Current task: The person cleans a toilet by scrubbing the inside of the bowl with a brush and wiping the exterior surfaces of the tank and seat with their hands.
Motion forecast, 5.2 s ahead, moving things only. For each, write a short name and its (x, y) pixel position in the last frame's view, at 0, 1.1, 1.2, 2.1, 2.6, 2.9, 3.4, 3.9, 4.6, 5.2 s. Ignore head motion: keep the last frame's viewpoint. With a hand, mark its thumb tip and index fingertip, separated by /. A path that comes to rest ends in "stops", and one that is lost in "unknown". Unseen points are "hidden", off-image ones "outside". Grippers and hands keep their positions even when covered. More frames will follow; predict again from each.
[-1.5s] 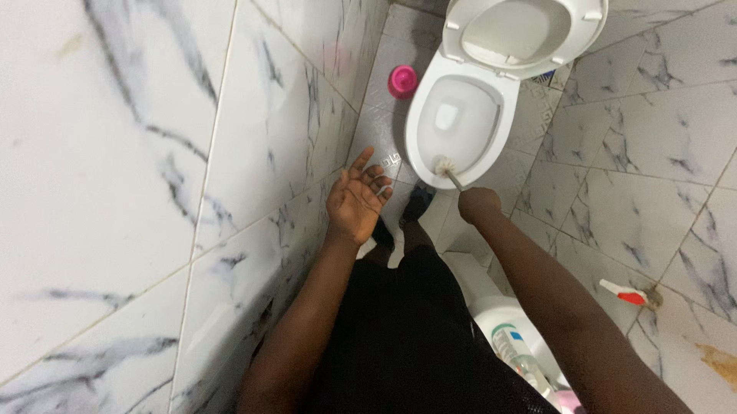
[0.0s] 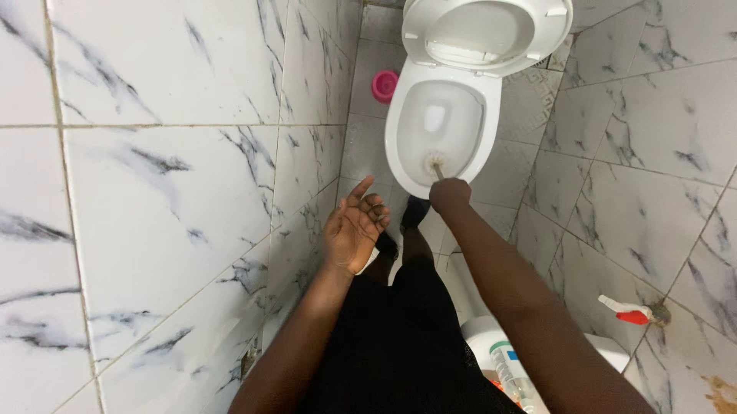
toilet brush with metal handle: (439, 171) (426, 173) (409, 166) (411, 131) (413, 125) (416, 184) (425, 178) (412, 175) (432, 170) (435, 179)
left hand: (342, 200)/(371, 180) (337, 164)/(369, 150) (336, 162)/(368, 150) (318, 171)/(347, 156) (316, 172)/(344, 157) (311, 171)/(340, 155) (310, 175)/(339, 159) (316, 175)/(344, 160) (323, 180)/(351, 168) (332, 177)/(360, 166)
right hand: (439, 192)/(442, 190) (433, 195)/(436, 202) (416, 194)/(418, 193) (402, 167)/(410, 167) (404, 158)/(407, 163) (418, 206)/(424, 197) (432, 212)/(438, 207) (427, 200)/(428, 196) (425, 176)/(417, 179) (443, 212)/(447, 216)

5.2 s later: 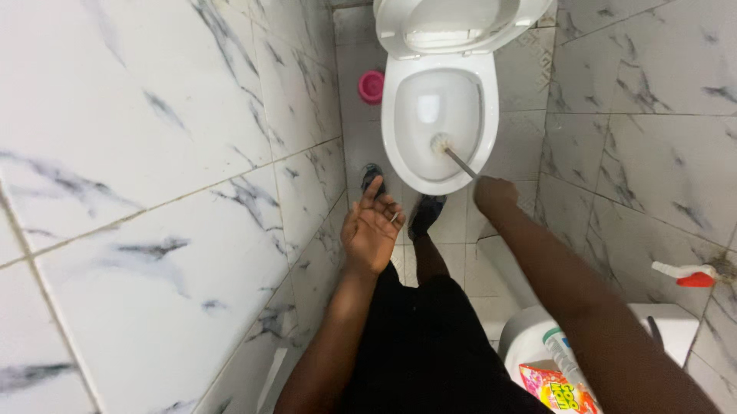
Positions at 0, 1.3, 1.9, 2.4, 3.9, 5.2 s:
toilet brush with metal handle: (458, 161) (421, 158) (438, 166) (466, 171) outside outside
left hand: (353, 202)/(379, 180) (342, 189)/(366, 167) (332, 187)/(361, 162) (353, 209)/(384, 184) (359, 95)/(392, 72) (422, 59)/(451, 34)
right hand: (477, 194)/(481, 197) (435, 196)/(443, 184) (458, 200)/(460, 198) (483, 215)/(495, 200) outside (688, 7)/outside

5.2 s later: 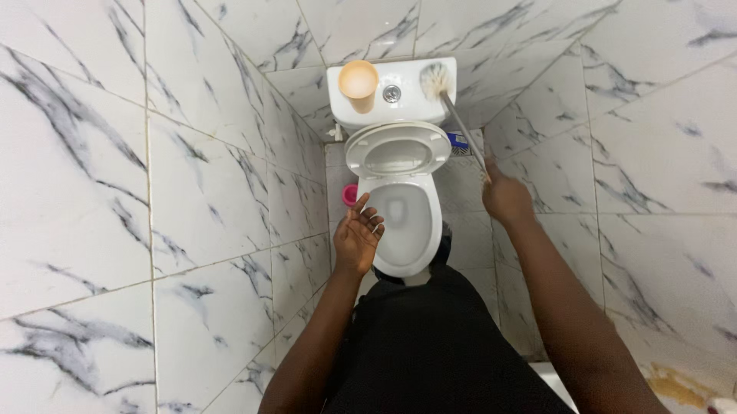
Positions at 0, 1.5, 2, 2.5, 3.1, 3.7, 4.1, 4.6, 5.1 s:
toilet brush with metal handle: (461, 124) (453, 136) (453, 114) (440, 107) (437, 106) (426, 100) (411, 105) (408, 107) (384, 104)
orange plastic cup: (359, 85) (359, 85) (359, 85) (359, 85) (359, 85) (343, 84) (354, 93) (349, 93) (323, 111)
left hand: (349, 210)/(367, 196) (369, 209)/(385, 197) (359, 202)/(376, 187) (355, 183)/(368, 172) (352, 112)/(345, 105) (343, 91)/(335, 89) (357, 94)/(347, 90) (350, 98)/(341, 92) (327, 122)/(321, 124)
right hand: (487, 182)/(490, 156) (483, 196)/(483, 170) (485, 169)/(485, 140) (484, 157)/(480, 135) (480, 149)/(475, 127) (473, 145)/(470, 128) (453, 144)/(447, 119) (452, 150)/(446, 124) (426, 139)/(420, 120)

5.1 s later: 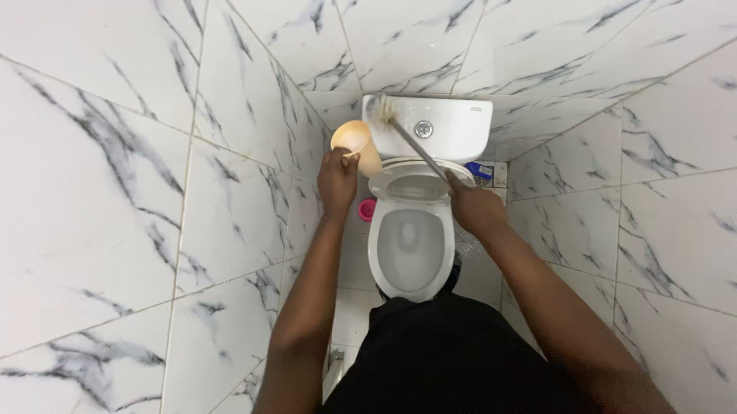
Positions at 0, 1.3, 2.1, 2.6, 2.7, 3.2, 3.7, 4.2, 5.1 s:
toilet brush with metal handle: (417, 147) (490, 166) (480, 162) (467, 185) (465, 185) (464, 173) (446, 153) (465, 136) (468, 148)
orange plastic cup: (356, 145) (379, 110) stops
left hand: (358, 156)/(351, 156) (388, 136)/(376, 116) (349, 238)/(382, 215) (305, 245)/(340, 220) (300, 248)/(335, 223) (291, 258)/(325, 230) (295, 274)/(326, 239) (335, 280)/(359, 241) (324, 266)/(356, 239)
right hand: (452, 190)/(449, 168) (518, 224)/(520, 204) (507, 221)/(513, 199) (491, 235)/(493, 213) (489, 233)/(489, 211) (497, 191)/(508, 186) (494, 120)/(491, 153) (497, 138)/(502, 164) (489, 170)/(498, 196)

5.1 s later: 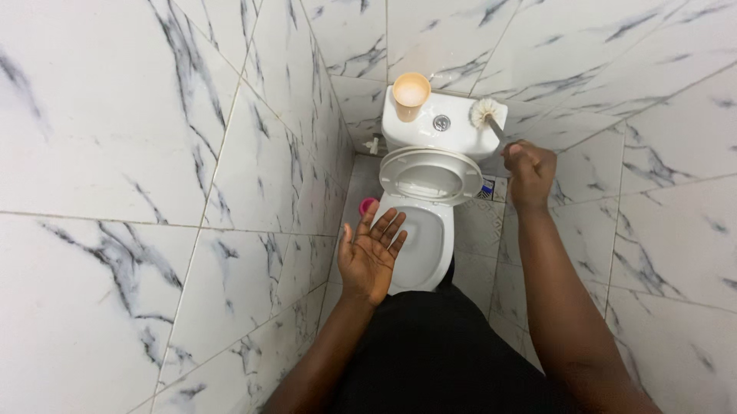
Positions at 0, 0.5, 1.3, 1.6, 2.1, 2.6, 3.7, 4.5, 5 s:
toilet brush with metal handle: (496, 129) (487, 153) (516, 133) (496, 126) (498, 115) (512, 130) (498, 159) (479, 135) (501, 130)
left hand: (345, 225)/(378, 204) (343, 214)/(379, 199) (379, 211)/(416, 196) (383, 212)/(418, 195) (391, 213)/(427, 194) (396, 209)/(434, 192) (383, 216)/(423, 207) (361, 219)/(400, 204) (355, 224)/(391, 205)
right hand: (515, 151)/(519, 178) (535, 171)/(534, 200) (531, 163)/(534, 186) (532, 141)/(527, 161) (543, 115)/(547, 143) (537, 148)/(540, 172) (543, 170)/(542, 196) (506, 140)/(504, 166) (506, 151)/(515, 175)

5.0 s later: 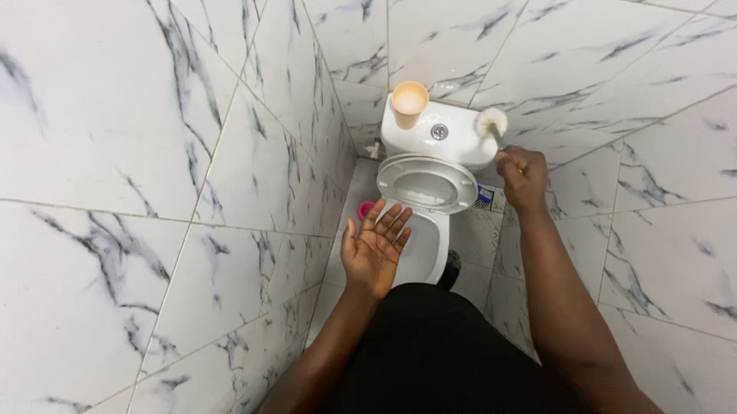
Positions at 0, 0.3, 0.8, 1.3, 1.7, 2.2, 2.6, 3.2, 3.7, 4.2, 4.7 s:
toilet brush with metal handle: (497, 137) (496, 159) (442, 207) (414, 226) (404, 230) (406, 232) (405, 225) (410, 227) (405, 217) (440, 225) (428, 215)
left hand: (349, 221)/(386, 204) (337, 218)/(375, 203) (333, 220)/(368, 217) (410, 242)/(431, 251) (414, 248)/(425, 253) (404, 253)/(410, 258) (370, 227)/(377, 227) (383, 161)/(388, 157) (404, 155)/(413, 146) (405, 150)/(410, 148) (413, 154)/(422, 146)
right hand: (502, 158)/(509, 182) (513, 180)/(516, 198) (477, 241)/(483, 264) (393, 276)/(393, 279) (420, 288)/(425, 272) (410, 277)/(406, 276) (403, 272)/(410, 258) (407, 278)/(408, 264) (399, 264)/(403, 251) (431, 272)/(437, 261) (410, 266)/(423, 251)

